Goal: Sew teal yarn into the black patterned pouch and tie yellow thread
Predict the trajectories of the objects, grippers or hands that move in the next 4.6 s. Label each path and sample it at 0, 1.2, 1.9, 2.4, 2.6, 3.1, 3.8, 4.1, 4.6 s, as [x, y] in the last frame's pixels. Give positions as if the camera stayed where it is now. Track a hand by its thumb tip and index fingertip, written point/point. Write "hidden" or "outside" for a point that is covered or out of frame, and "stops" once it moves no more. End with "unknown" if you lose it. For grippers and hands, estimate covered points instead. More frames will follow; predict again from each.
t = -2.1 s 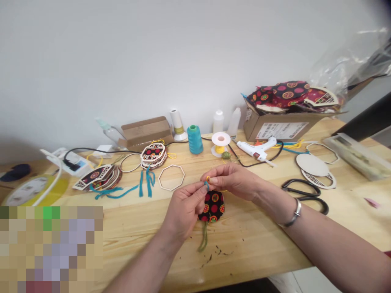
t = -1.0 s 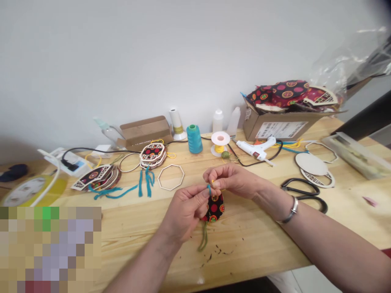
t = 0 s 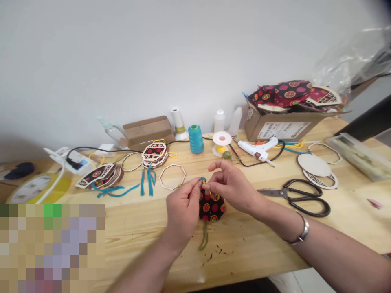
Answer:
short yellow cord: [203, 185] [185, 186] [185, 187] [209, 179] [211, 182] [214, 188] [213, 188] [213, 186] [209, 185]
left hand: [200, 184]/[205, 178] [205, 190]/[210, 180] [206, 189]/[211, 182] [207, 185]/[211, 180] [209, 186]/[212, 182] [212, 188]/[214, 184] [211, 187]/[214, 184] [211, 188]/[213, 185] [206, 183]/[209, 180]
right hand: [204, 186]/[210, 172] [208, 179]/[209, 180] [206, 181]/[211, 183] [212, 172]/[211, 177] [211, 177]/[211, 179] [211, 178]/[216, 183] [212, 181]/[216, 185] [212, 180]/[217, 184] [216, 182]/[207, 182]

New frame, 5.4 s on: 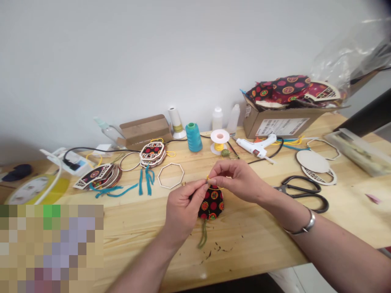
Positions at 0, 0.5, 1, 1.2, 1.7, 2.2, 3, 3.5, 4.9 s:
short yellow cord: [208, 178] [184, 187] [209, 178] [210, 180] stops
right hand: [208, 180]/[211, 183] [208, 183]/[211, 184] [212, 176]/[208, 174] [211, 179]/[209, 179] [212, 180]/[213, 183] [213, 183]/[211, 183] [211, 184]/[212, 186] [210, 182]/[211, 184] [209, 182]/[208, 184]

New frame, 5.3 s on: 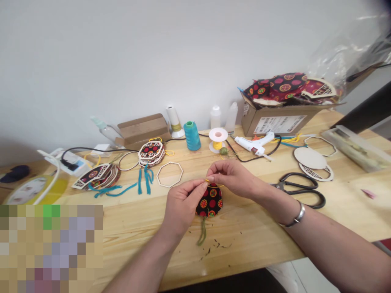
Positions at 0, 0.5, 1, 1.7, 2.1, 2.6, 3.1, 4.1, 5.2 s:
short yellow cord: [208, 180] [209, 177] [210, 173] [208, 176] [208, 175] [206, 179] [207, 178] [213, 168] [180, 187]
left hand: [208, 184]/[210, 181] [204, 183]/[208, 178] [206, 184]/[210, 181] [207, 183]/[210, 183] [206, 182]/[210, 181] [207, 184]/[210, 185] [205, 183]/[209, 187] [206, 183]/[213, 189] [206, 188]/[209, 177]
right hand: [207, 178]/[209, 182] [210, 174]/[213, 177] [212, 169]/[215, 173] [209, 172]/[213, 176] [205, 180]/[202, 177] [204, 176]/[208, 182] [205, 175]/[210, 181] [210, 168]/[217, 175] [208, 174]/[215, 181]

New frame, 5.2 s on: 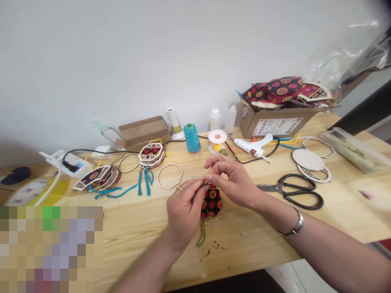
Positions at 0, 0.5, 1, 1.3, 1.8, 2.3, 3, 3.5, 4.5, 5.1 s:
teal yarn tassel: hidden hidden [200, 204] [195, 193] [183, 178] [185, 174] [187, 181] [187, 185] [195, 185] [195, 179]
short yellow cord: [180, 188] [183, 185] [210, 187] [191, 164] [168, 156] [170, 160] [172, 161] [174, 163] [181, 164] [179, 168]
left hand: [205, 189]/[208, 178] [206, 186]/[211, 188] [206, 186]/[212, 189] [193, 179]/[197, 179] [172, 169]/[173, 168] [174, 169]/[179, 167] [178, 170]/[182, 169] [182, 171]/[184, 170] [186, 174]/[189, 172] [188, 174]/[191, 171]
right hand: [207, 175]/[214, 182] [207, 174]/[213, 181] [206, 173]/[212, 180] [206, 188]/[192, 165] [208, 189]/[210, 193] [211, 182]/[209, 188] [210, 187]/[218, 196] [213, 162]/[209, 168] [208, 180]/[197, 168] [201, 188]/[203, 192]

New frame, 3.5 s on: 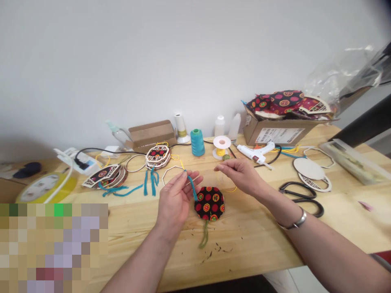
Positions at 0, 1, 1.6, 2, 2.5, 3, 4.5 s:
teal yarn tassel: [193, 186] [200, 187] [201, 181] [204, 176] [202, 183] [198, 192] [209, 186]
short yellow cord: [182, 164] [189, 166] [186, 170] [187, 171] [189, 173] hidden [213, 175]
left hand: [189, 173]/[191, 172] [192, 176]/[196, 174] [194, 176]/[197, 174] [195, 176]/[197, 175] [195, 177]/[198, 175] [199, 176]/[201, 176] [210, 184]/[209, 199]
right hand: [218, 166]/[214, 172] [213, 182]/[203, 171] [206, 190]/[208, 193] [212, 175]/[214, 184] [205, 186]/[213, 195] [216, 189]/[214, 189] [209, 181]/[210, 184]

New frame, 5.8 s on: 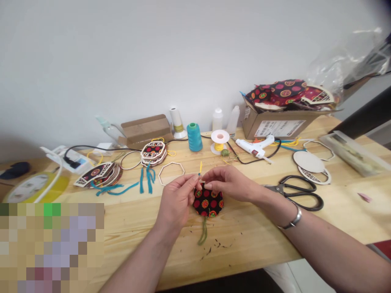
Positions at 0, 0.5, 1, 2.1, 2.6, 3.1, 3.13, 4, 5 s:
teal yarn tassel: [199, 178] [201, 178] [214, 189] hidden [211, 184] [199, 174] [199, 174] [200, 176] [212, 187]
short yellow cord: [200, 168] [203, 170] [218, 185] hidden [215, 182] [201, 169] [201, 169] hidden [218, 183]
left hand: [201, 176]/[202, 181] [202, 179]/[204, 182] [213, 187]/[214, 198] [204, 182]/[210, 181] [208, 184]/[211, 190] [198, 175]/[201, 181] [198, 175]/[201, 181] [199, 176]/[201, 179] [210, 186]/[213, 191]
right hand: [205, 185]/[201, 184] [213, 180]/[212, 181] [213, 180]/[211, 185] [211, 189]/[212, 190] [213, 174]/[216, 183] [204, 185]/[211, 196] [204, 185]/[210, 197] [208, 192]/[208, 191] [212, 175]/[213, 179]

